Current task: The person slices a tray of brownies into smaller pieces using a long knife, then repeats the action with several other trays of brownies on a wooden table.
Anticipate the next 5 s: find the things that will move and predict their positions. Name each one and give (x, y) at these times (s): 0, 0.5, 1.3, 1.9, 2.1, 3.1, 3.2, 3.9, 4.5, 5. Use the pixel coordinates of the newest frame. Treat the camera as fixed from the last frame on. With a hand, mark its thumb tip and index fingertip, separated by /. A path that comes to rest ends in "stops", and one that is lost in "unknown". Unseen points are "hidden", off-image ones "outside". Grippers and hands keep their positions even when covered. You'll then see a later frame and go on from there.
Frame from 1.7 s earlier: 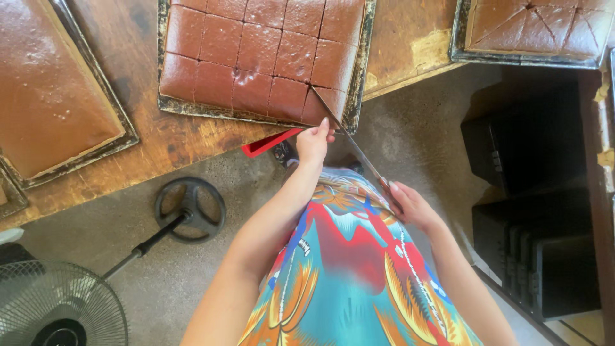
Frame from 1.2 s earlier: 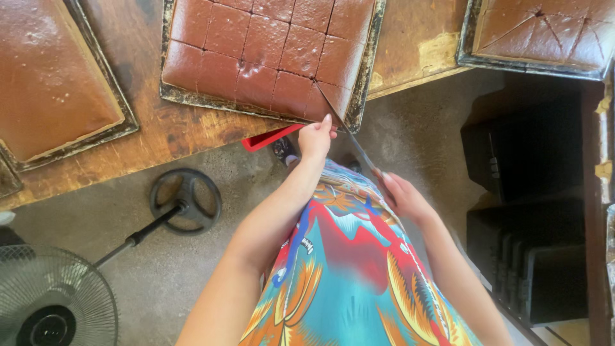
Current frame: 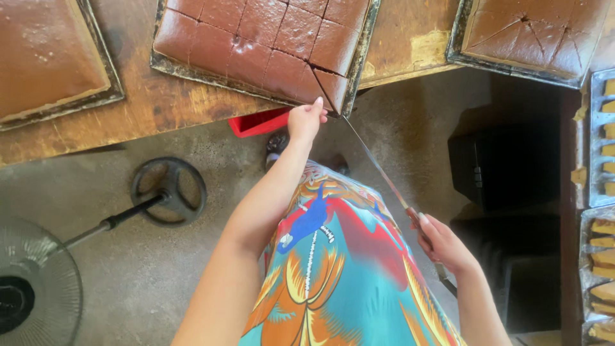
long knife with wooden handle: (381, 171) (439, 171) (392, 68) (405, 125) (396, 149) (348, 153) (348, 154) (340, 144) (336, 152) (361, 222)
metal tray of sliced dark brownies: (266, 21) (266, 21) (296, 25) (287, 2) (294, 14) (318, 20) stops
left hand: (321, 99)/(324, 112) outside outside (250, 102)/(226, 95) (292, 134)/(276, 124) (324, 159)/(316, 152) (330, 146)/(323, 147) (334, 124)/(330, 138) (328, 125)/(326, 137) (327, 130)/(325, 142)
right hand: (423, 217)/(410, 230) (404, 242)/(411, 228) (364, 107)/(361, 115) (383, 176)/(381, 175) (380, 203)/(373, 199) (357, 204)/(341, 207) (354, 204)/(339, 208) (345, 199)/(331, 207) (340, 202)/(327, 210) (371, 273)/(352, 274)

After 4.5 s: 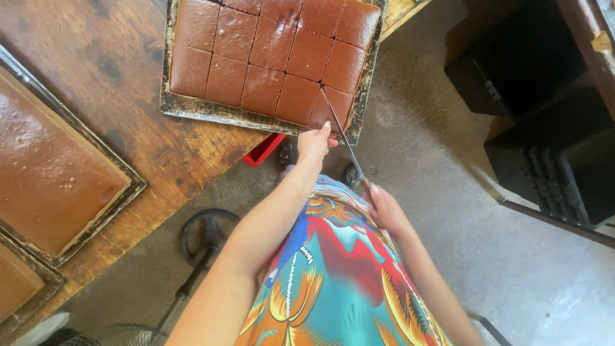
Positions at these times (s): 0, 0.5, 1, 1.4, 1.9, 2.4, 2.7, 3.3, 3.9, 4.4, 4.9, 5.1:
long knife with wooden handle: (348, 144) (402, 197) (467, 273) (472, 141) (292, 127) (296, 132) (293, 131) (305, 132) (296, 132) (314, 133) (317, 137) (325, 137)
metal tray of sliced dark brownies: (272, 43) (272, 43) (291, 54) (259, 74) (258, 85) (254, 108) stops
left hand: (329, 123)/(331, 134) (330, 129)/(333, 141) (334, 143)/(336, 145) (238, 173)/(241, 175) (259, 175)/(257, 180) (252, 169)/(243, 170) (268, 145)/(248, 136) (277, 133)/(248, 130) (275, 134)/(247, 130) (274, 134)/(247, 130) (272, 135)/(244, 131) (310, 151)/(295, 131)
right hand: (374, 189)/(365, 201) (435, 240)/(417, 248) (469, 267)/(457, 272) (494, 172)/(479, 179) (346, 139)/(342, 153) (347, 137)/(347, 152) (345, 136)/(346, 149) (356, 138)/(361, 152) (349, 139)/(355, 151) (369, 142)/(377, 155) (376, 147)/(381, 159) (388, 148)/(392, 162)

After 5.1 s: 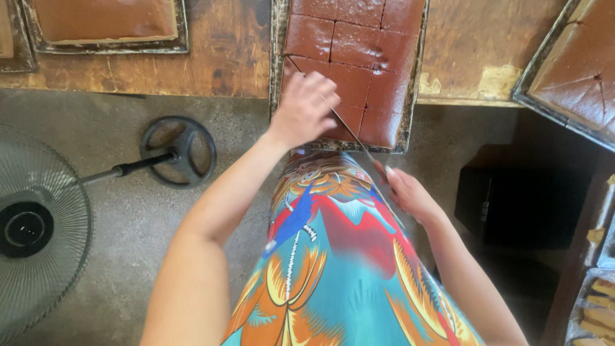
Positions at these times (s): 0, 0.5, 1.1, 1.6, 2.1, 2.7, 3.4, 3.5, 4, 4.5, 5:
long knife with wooden handle: (345, 126) (349, 143) (400, 186) (337, 75) (341, 69) (350, 84) (355, 93) (357, 97) (369, 121) (361, 133) (376, 165)
left hand: (331, 127)/(333, 100) (331, 140)/(344, 124) (334, 139)/(334, 111) (344, 114)/(333, 74) (347, 108)/(337, 70) (315, 60)/(293, 34) (314, 60)/(293, 36) (313, 58)/(291, 35) (309, 58)/(287, 35) (369, 161)/(389, 145) (359, 160)/(378, 144)
right hand: (389, 173)/(382, 186) (383, 174)/(377, 180) (442, 228)/(426, 238) (382, 112)/(374, 128) (387, 108)/(377, 123) (391, 117)/(386, 133) (391, 126)/(386, 140) (405, 141)/(400, 155) (415, 163)/(407, 176) (401, 172)/(399, 182) (407, 193)/(402, 195)

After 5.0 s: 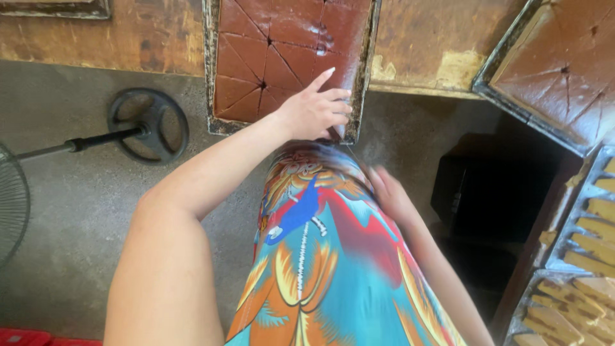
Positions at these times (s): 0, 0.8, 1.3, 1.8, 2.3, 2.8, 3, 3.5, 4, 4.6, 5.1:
long knife with wooden handle: (343, 144) (336, 39) outside outside outside (332, 25) (355, 64) (355, 72) (341, 65) (405, 111) outside
left hand: (325, 138)/(344, 122) (344, 64)/(317, 21) (330, 10)/outside outside outside outside outside outside (359, 122)/(367, 90) (344, 37)/(337, 11) outside
right hand: (373, 174)/(369, 176) (383, 93)/(369, 109) (357, 28)/(347, 52) (375, 43)/(366, 66) (359, 29)/(354, 51) (372, 65)/(367, 84) (399, 108)/(391, 126) (400, 119)/(392, 136) (379, 119)/(379, 125) (444, 161)/(424, 176) outside/(369, 11)

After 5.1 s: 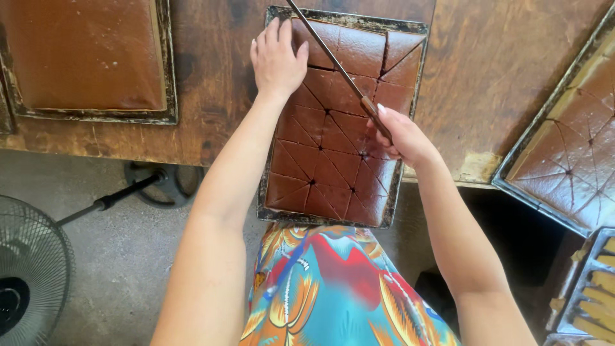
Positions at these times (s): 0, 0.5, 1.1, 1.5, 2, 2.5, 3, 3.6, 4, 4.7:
long knife with wooden handle: (339, 67) (342, 70) (337, 61) (336, 59) (357, 89) (392, 147) (393, 149) (380, 136) (424, 210) (377, 62)
left hand: (305, 46)/(286, 21) (304, 37)/(287, 13) (301, 36)/(285, 12) (302, 35)/(287, 11) (303, 38)/(288, 13) (300, 43)/(286, 21) (299, 42)/(285, 17) (381, 175)/(409, 135) (374, 156)/(395, 116) (343, 39)/(333, 12)
right hand: (383, 107)/(373, 127) (388, 110)/(380, 126) (380, 99)/(377, 121) (379, 98)/(375, 118) (395, 128)/(392, 143) (427, 179)/(419, 195) (425, 183)/(418, 196) (417, 179)/(412, 191) (461, 252)/(447, 263) (416, 106)/(406, 123)

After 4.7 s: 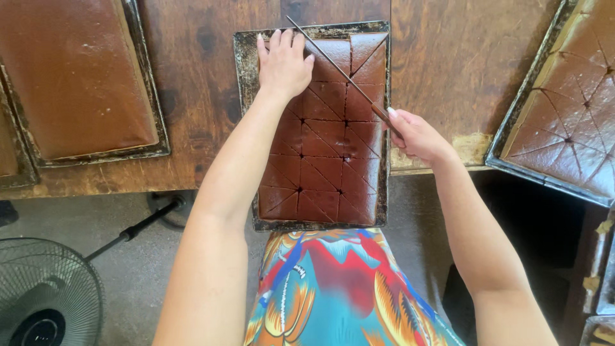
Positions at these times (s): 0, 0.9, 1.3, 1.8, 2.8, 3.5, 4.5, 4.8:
long knife with wooden handle: (346, 77) (350, 81) (351, 83) (369, 105) (410, 162) (380, 154) (412, 128) (433, 122)
metal tray of sliced dark brownies: (317, 128) (317, 128) (317, 128) (317, 128) (317, 128) (313, 123) (337, 129) (351, 113)
left hand: (312, 60)/(299, 36) (313, 55)/(299, 37) (314, 55)/(300, 37) (317, 54)/(302, 38) (372, 140)/(379, 110) (253, 165)/(240, 153) (269, 169)/(273, 165) (268, 159)/(277, 154)
right hand: (391, 114)/(386, 130) (394, 117)/(391, 135) (393, 122)/(391, 141) (402, 131)/(396, 146) (443, 195)/(438, 211) (390, 208)/(393, 203) (405, 178)/(402, 188) (420, 170)/(416, 182)

